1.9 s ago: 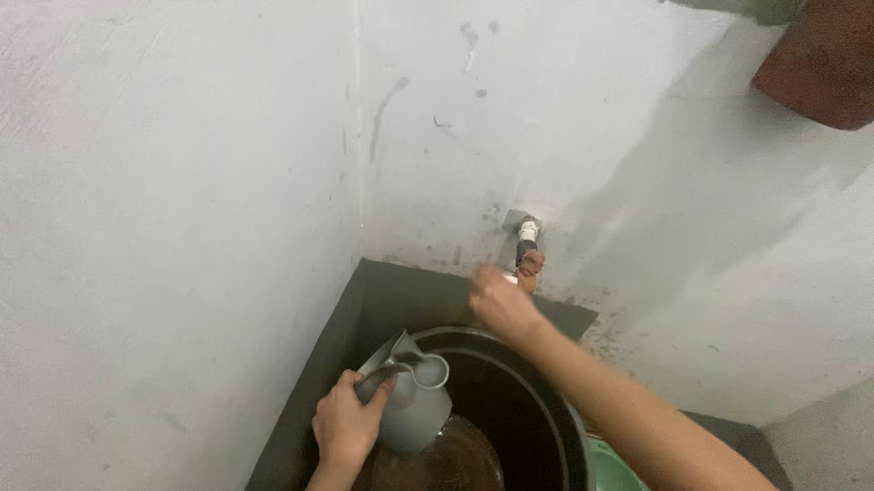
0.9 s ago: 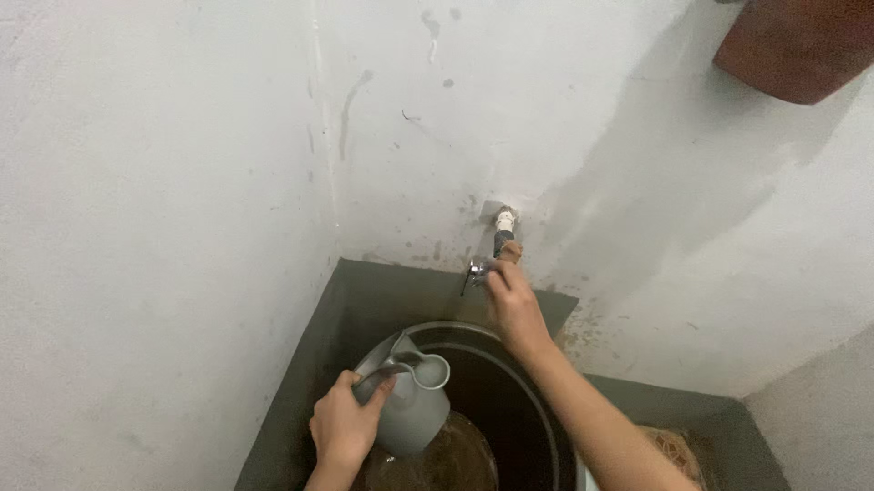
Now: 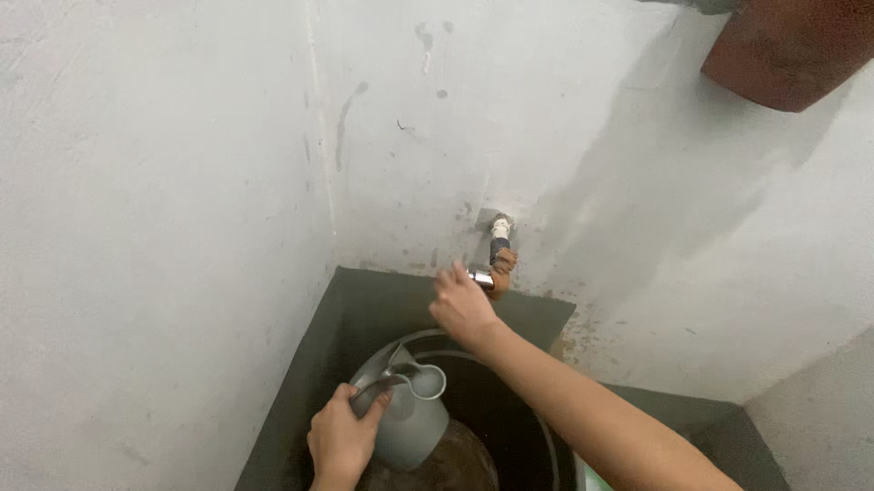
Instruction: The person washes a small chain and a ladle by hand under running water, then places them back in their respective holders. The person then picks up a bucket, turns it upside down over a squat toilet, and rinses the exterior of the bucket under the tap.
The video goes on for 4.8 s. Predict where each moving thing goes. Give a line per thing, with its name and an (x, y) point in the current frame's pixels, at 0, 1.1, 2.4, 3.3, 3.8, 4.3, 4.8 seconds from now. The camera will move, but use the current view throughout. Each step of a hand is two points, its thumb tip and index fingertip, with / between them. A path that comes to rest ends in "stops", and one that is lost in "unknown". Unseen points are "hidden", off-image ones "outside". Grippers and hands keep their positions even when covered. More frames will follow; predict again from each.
gray plastic water dipper: (407, 415) (411, 389) (404, 389) (401, 388) (401, 392) (412, 396) (433, 376)
steel wool scrubber: hidden (511, 279) (532, 277) (504, 278) (485, 278) (462, 327) (480, 311)
left hand: (391, 394)/(358, 404) (396, 369)/(364, 379) (386, 369)/(356, 381) (386, 371)/(357, 377) (384, 375)/(358, 382) (402, 384)/(365, 386) (443, 400)/(419, 392)
right hand: (453, 310)/(454, 305) (515, 272)/(511, 269) (545, 278)/(542, 283) (465, 308)/(462, 303) (495, 281)/(491, 276) (464, 322)/(469, 294) (485, 305)/(473, 299)

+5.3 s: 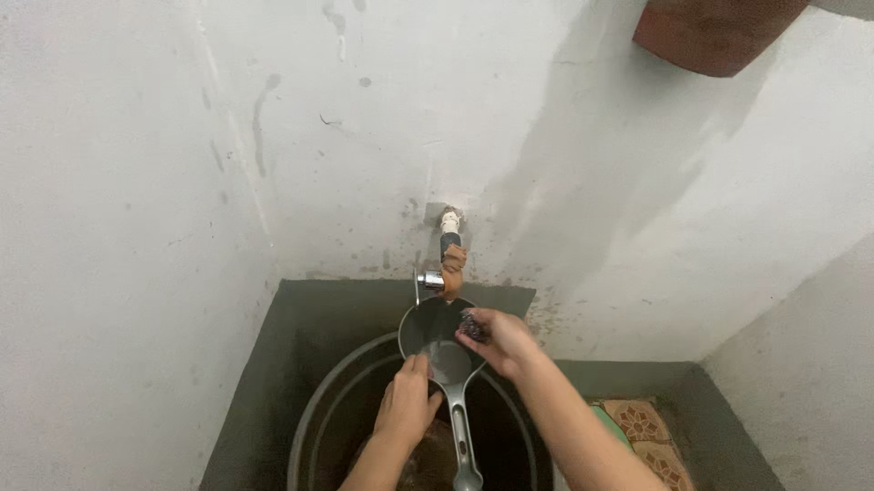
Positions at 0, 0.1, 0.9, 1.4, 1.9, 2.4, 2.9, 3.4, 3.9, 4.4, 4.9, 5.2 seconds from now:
gray plastic water dipper: (440, 342) (434, 339) (419, 337) (421, 326) (468, 339) (512, 301) (500, 245) (493, 190) (454, 340) (477, 313) (520, 237) (500, 221)
steel wool scrubber: (471, 327) (464, 331) (433, 312) hidden hidden hidden hidden hidden hidden hidden hidden hidden
left hand: (435, 401)/(425, 373) (429, 402)/(419, 374) (416, 393)/(404, 366) (439, 374)/(422, 364) (424, 379)/(400, 352) (379, 371)/(359, 344) (402, 285)/(401, 278) (407, 273)/(410, 279) (387, 332)/(391, 347) (395, 295)/(398, 302) (406, 284)/(409, 280) (412, 289)/(407, 266)
right hand: (476, 310)/(463, 312) (463, 315)/(456, 316) (441, 306)/(438, 303) (463, 360)/(464, 380) (507, 405)/(498, 404) (555, 383)/(549, 379) (528, 329)/(529, 319) (509, 313)/(519, 304) (468, 367)/(462, 382) (486, 357)/(484, 368) (511, 319)/(523, 318) (496, 314)/(512, 316)

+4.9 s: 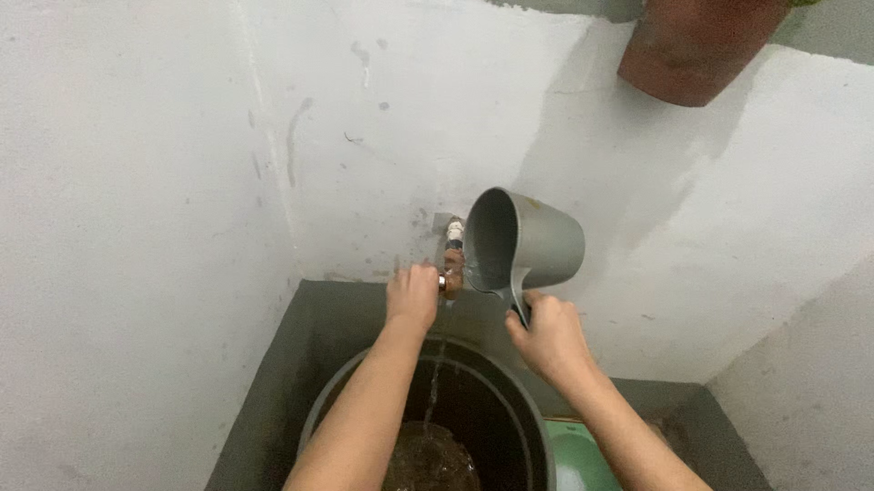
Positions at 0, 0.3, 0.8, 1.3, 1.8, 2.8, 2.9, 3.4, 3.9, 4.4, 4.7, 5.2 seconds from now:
gray plastic water dipper: (520, 241) (503, 227) (481, 222) (532, 246) (445, 335) (452, 334) (448, 334) (450, 347) (442, 354) (466, 358) (539, 372) (591, 388)
steel wool scrubber: hidden hidden hidden hidden hidden hidden hidden hidden hidden (445, 365) (505, 366) (565, 352)
left hand: (422, 286)/(424, 283) (426, 289)/(423, 269) (447, 292)/(440, 264) (386, 380)/(394, 342) (426, 345)/(417, 360) (417, 356)/(399, 332) (417, 357)/(402, 330) (422, 366)/(416, 366) (437, 396)/(399, 375) (470, 416)/(419, 361) (532, 438)/(476, 356) (591, 467)/(520, 367)
right hand: (511, 312)/(522, 313) (497, 307)/(511, 309) (486, 312)/(495, 305) (512, 326)/(523, 326) (466, 368)/(456, 376) (442, 357)/(445, 348) (440, 354)/(443, 348) (445, 362)/(459, 350) (433, 336)/(433, 294) (477, 364)/(465, 358) (503, 388)/(505, 382) (550, 378)/(565, 349)

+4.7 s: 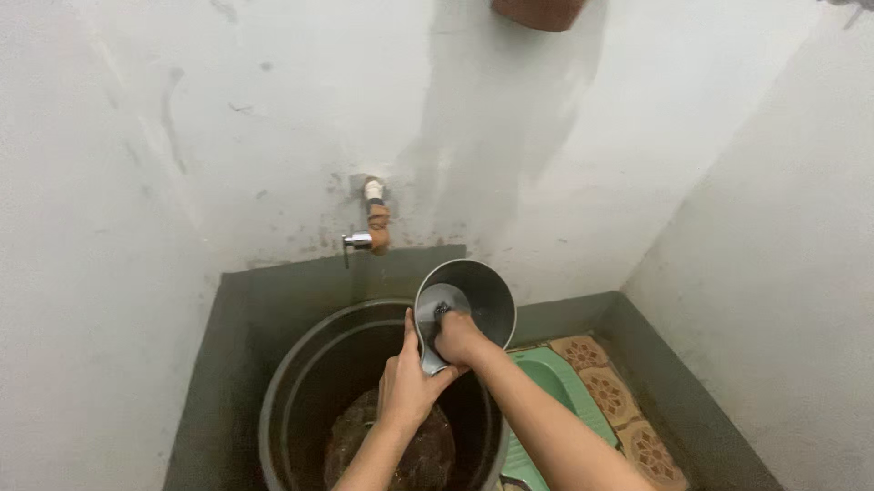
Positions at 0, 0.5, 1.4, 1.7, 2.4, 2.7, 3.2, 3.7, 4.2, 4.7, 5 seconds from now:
gray plastic water dipper: (464, 308) (510, 311) (523, 298) (524, 300) (519, 309) (527, 305) (534, 320) (532, 314) (559, 320) (514, 309) (482, 308)
steel wool scrubber: (441, 314) (493, 289) (493, 313) (472, 303) (487, 316) (488, 322) (488, 332) (488, 335) (487, 339) (486, 344) (550, 283)
left hand: (466, 368)/(405, 307) (517, 378)/(446, 308) (530, 362)/(467, 302) (533, 368)/(466, 300) (527, 363)/(458, 306) (522, 365)/(455, 299) (528, 386)/(468, 311) (528, 376)/(465, 312) (556, 391)/(488, 316) (526, 367)/(464, 316) (500, 361)/(448, 332)
right hand: (441, 333)/(444, 328) (483, 314)/(493, 286) (511, 330)/(507, 315) (484, 313)/(473, 294) (502, 343)/(495, 328) (474, 300)/(466, 301) (494, 345)/(496, 342) (487, 297)/(474, 294) (498, 336)/(498, 325) (503, 347)/(492, 339) (568, 283)/(552, 275)

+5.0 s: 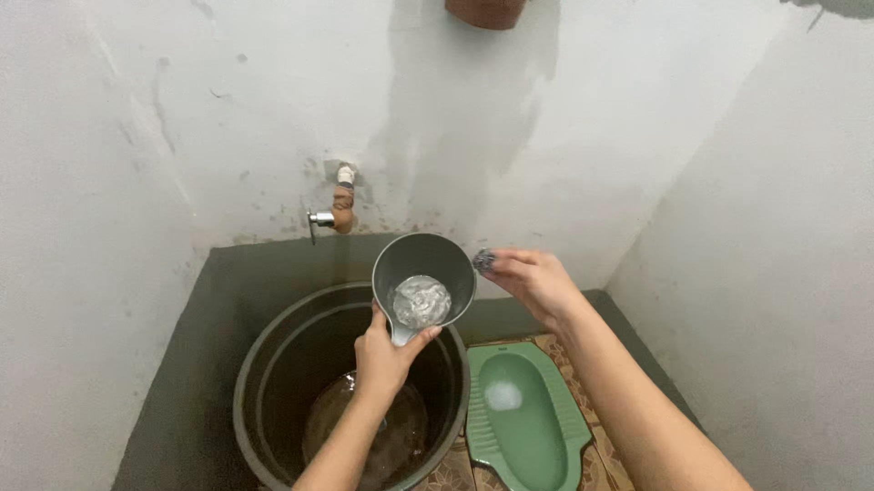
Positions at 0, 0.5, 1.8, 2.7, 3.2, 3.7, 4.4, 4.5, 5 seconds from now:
gray plastic water dipper: (423, 282) (422, 291) (447, 305) (444, 306) (452, 311) (459, 300) (463, 312) (462, 308) (489, 303)
steel wool scrubber: (483, 261) (487, 273) hidden (439, 307) (437, 323) (449, 290) (447, 312) (460, 311) (529, 304)
left hand: (434, 330)/(393, 303) (434, 345)/(373, 299) (455, 364)/(391, 308) (450, 371)/(390, 318) (452, 370)/(391, 316) (462, 358)/(399, 305) (458, 371)/(400, 315) (460, 366)/(401, 308) (488, 362)/(428, 298)
right hand: (498, 260)/(487, 254) (501, 275)/(489, 273) (450, 323)/(448, 312) (442, 328)/(442, 311) (458, 360)/(437, 327) (449, 314)/(453, 306) (459, 321)/(460, 319) (459, 336)/(460, 328) (518, 325)/(516, 322)

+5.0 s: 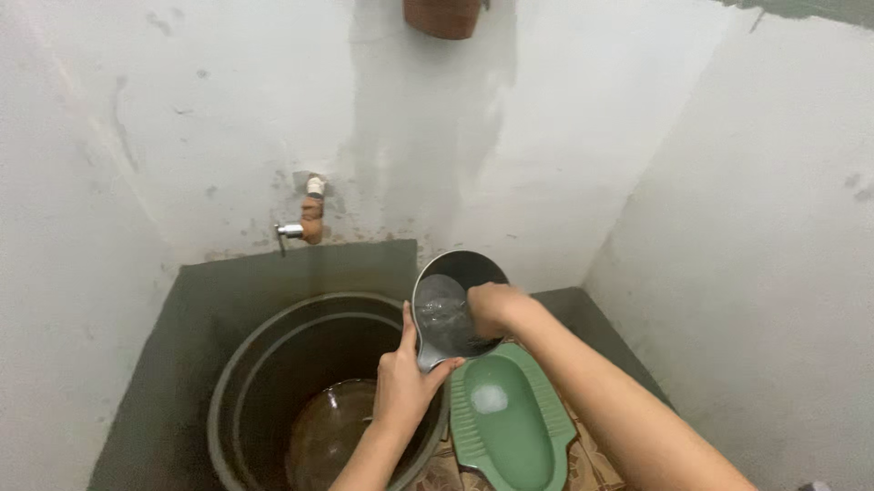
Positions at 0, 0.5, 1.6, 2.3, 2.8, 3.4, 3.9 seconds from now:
gray plastic water dipper: (460, 303) (503, 288) (537, 232) (316, 298) (320, 296) (327, 288) (331, 291)
steel wool scrubber: (504, 302) (575, 291) (602, 299) (324, 276) (279, 245) (339, 279) (347, 262)
left hand: (461, 362)/(400, 300) (495, 337)/(446, 280) (512, 287)/(548, 240) (310, 339)/(275, 318) (308, 326)/(287, 309) (315, 320)/(295, 304) (316, 310)/(323, 306)
right hand: (492, 323)/(491, 320) (582, 292)/(580, 290) (612, 302)/(612, 301) (331, 271)/(330, 275) (282, 237)/(283, 238) (346, 269)/(343, 274) (348, 262)/(356, 259)

